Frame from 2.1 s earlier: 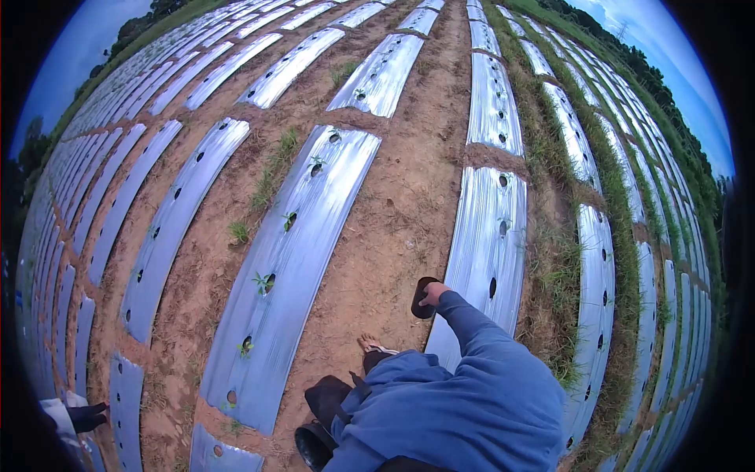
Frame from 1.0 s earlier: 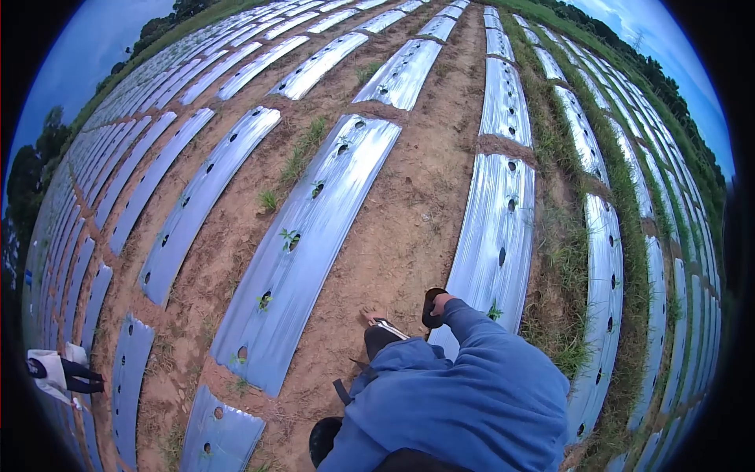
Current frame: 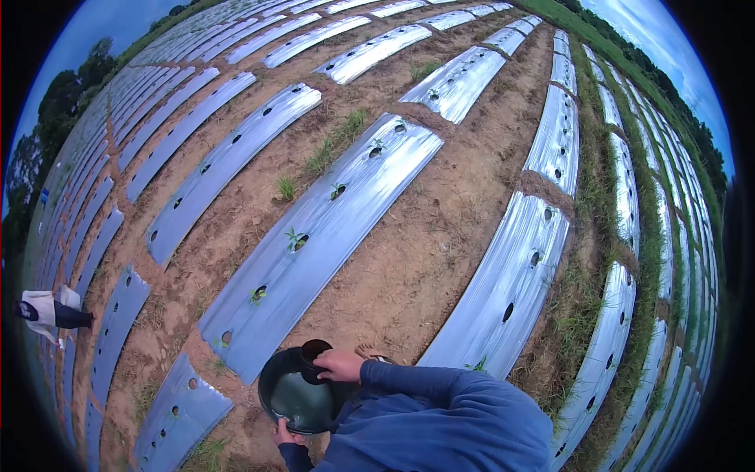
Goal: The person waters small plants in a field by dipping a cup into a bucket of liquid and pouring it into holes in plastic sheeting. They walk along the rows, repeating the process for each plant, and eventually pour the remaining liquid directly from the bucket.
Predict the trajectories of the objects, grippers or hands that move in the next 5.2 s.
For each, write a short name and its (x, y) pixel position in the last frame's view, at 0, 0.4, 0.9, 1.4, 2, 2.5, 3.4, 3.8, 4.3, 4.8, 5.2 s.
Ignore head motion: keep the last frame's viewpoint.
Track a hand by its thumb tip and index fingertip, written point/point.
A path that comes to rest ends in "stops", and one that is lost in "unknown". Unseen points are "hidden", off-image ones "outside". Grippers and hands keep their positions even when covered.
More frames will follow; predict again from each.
black plastic bucket: (300, 392) (294, 388) (257, 447) outside (197, 461) (190, 441) outside outside outside outside outside
small black cup: (314, 360) (311, 393) (264, 441) outside (175, 414) (188, 385) (174, 413) (169, 418) (159, 437) (159, 438) (153, 444)
left hand: (283, 418)/(284, 420) (302, 425)/(299, 430) (289, 464)/(288, 470) outside outside (189, 460)/(192, 460) outside outside outside outside outside
right hand: (321, 377)/(320, 366) (307, 398)/(308, 387) (290, 434)/(288, 429) (237, 471)/(238, 471) (180, 418)/(181, 418) (190, 388)/(192, 389) (175, 417)/(176, 414) (172, 422)/(172, 419) (161, 440)/(160, 437) (160, 441)/(161, 438) (155, 448)/(155, 445)

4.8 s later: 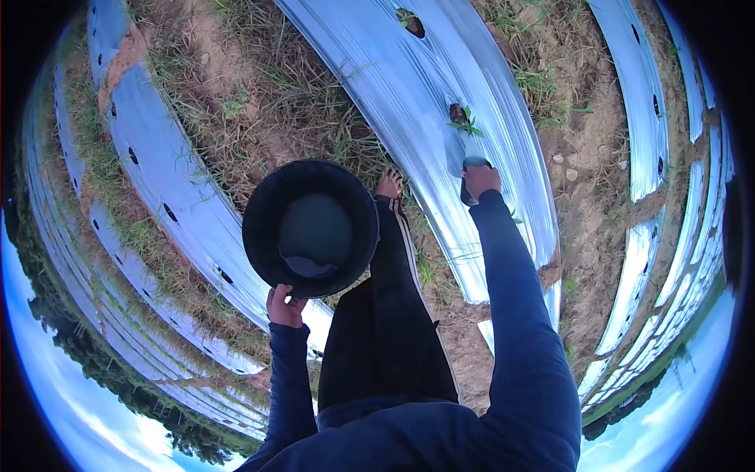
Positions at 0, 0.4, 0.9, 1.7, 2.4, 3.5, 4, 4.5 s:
black plastic bucket: (310, 229) (258, 185) (207, 103) (174, 44) (174, 0) outside hidden hidden
small black cup: (474, 178) (463, 149) (424, 56) outside outside outside hidden hidden
left hand: (286, 286)/(285, 285) (224, 250)/(230, 243) (173, 156)/(176, 156) (132, 86)/(136, 89) (133, 32)/(135, 34) (122, 1)/(123, 6) unknown
right hand: (464, 173)/(471, 178) (451, 152)/(461, 156) (409, 49)/(426, 55) outside outside unknown

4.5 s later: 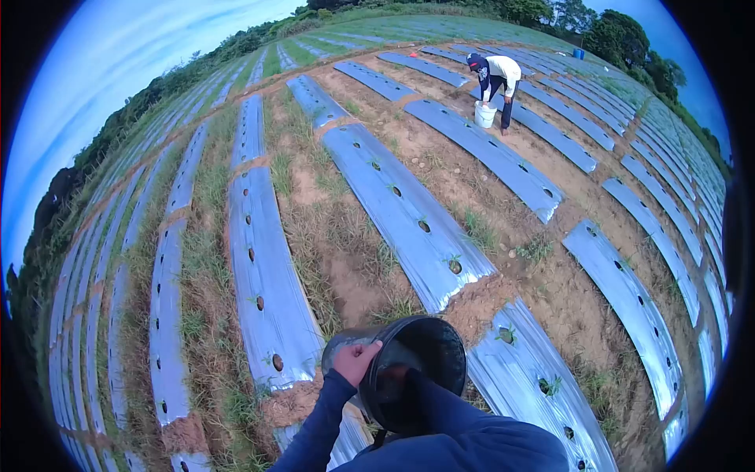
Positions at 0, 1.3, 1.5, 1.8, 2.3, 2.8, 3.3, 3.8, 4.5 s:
black plastic bucket: (399, 373) (324, 210) (329, 215) (335, 227) (350, 238) (349, 235) (338, 230) (323, 204) (336, 188)
small black cup: hidden (378, 208) (398, 229) (424, 250) (439, 266) (442, 261) (428, 230) (420, 217) (394, 188)
left hand: (378, 344)/(372, 360) (312, 205)/(308, 209) (313, 210)/(309, 213) (312, 216)/(310, 218) (331, 226)/(331, 227) (330, 223)/(330, 224) (320, 220)/(321, 222) (310, 201)/(310, 205) (321, 186)/(319, 188)
right hand: (384, 367)/(389, 360) (369, 210)/(374, 215) (391, 229)/(394, 233) (418, 248)/(422, 252) (436, 263)/(439, 267) (439, 258)/(442, 261) (424, 228)/(428, 231) (415, 216)/(419, 218) (390, 186)/(394, 189)

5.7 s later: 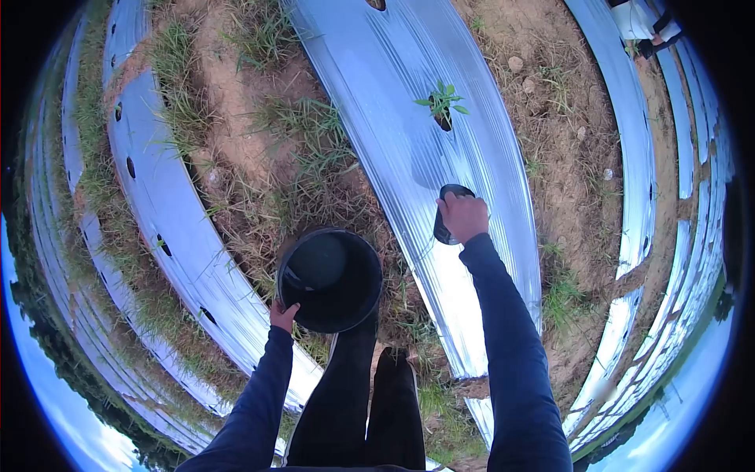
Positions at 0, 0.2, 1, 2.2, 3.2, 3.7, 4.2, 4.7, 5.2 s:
black plastic bucket: (329, 281) (327, 280) (285, 248) (218, 83) (68, 60) (145, 1) outside outside hidden
small black cup: (452, 214) (445, 191) (426, 96) outside outside outside outside outside outside
left hand: (296, 304)/(290, 299) (295, 304)/(288, 298) (251, 270)/(251, 277) (165, 128)/(169, 130) (52, 91)/(53, 97) (121, 20)/(121, 29) outside outside unknown
right hand: (442, 201)/(453, 207) (435, 169)/(449, 174) (406, 75)/(430, 84) outside (132, 81)/(141, 70) outside outside outside outside

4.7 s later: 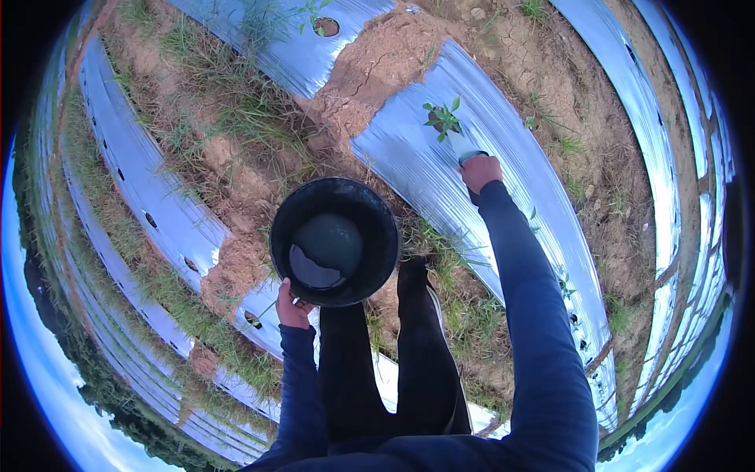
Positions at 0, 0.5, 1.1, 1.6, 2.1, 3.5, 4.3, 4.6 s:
black plastic bucket: (334, 242) (247, 213) (165, 166) (180, 105) (145, 44) (159, 46) (123, 39) (87, 30)
small black cup: (474, 171) (395, 145) (304, 57) (324, 28) outside outside outside (108, 36)
left hand: (284, 281)/(297, 281) (201, 239)/(215, 245) (140, 199)/(143, 204) (147, 133)/(152, 136) (114, 67)/(116, 72) (140, 63)/(139, 65) (116, 46)/(111, 60) (80, 37)/(81, 42)
right hand: (459, 170)/(473, 174) (384, 144)/(400, 152) (291, 58)/(307, 55) (316, 36)/(324, 34) (246, 4)/(259, 1) outside outside (101, 42)/(106, 44)

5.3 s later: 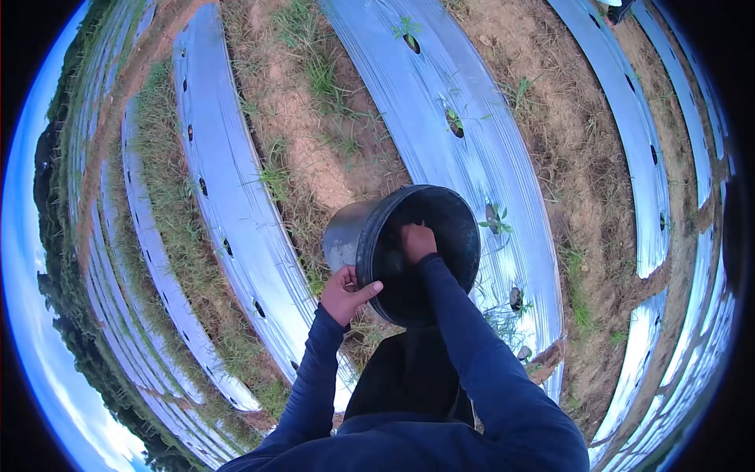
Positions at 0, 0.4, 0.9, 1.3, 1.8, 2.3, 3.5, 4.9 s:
black plastic bucket: (403, 251) (373, 191) (317, 157) (324, 144) (305, 93) (283, 53) outside outside
small black cup: (416, 229) (428, 157) (462, 151) (462, 149) (431, 83) (413, 45) outside outside
left hand: (379, 283)/(368, 277) (349, 198)/(342, 208) (293, 163)/(287, 169) (295, 151)/(290, 154) (264, 104)/(264, 108) (256, 62)/(253, 68) outside/(254, 2) unknown
right hand: (399, 234)/(402, 228) (421, 177)/(425, 176) (451, 144)/(459, 147) (453, 145)/(460, 148) (422, 80)/(432, 83) (402, 43)/(411, 46) outside outside

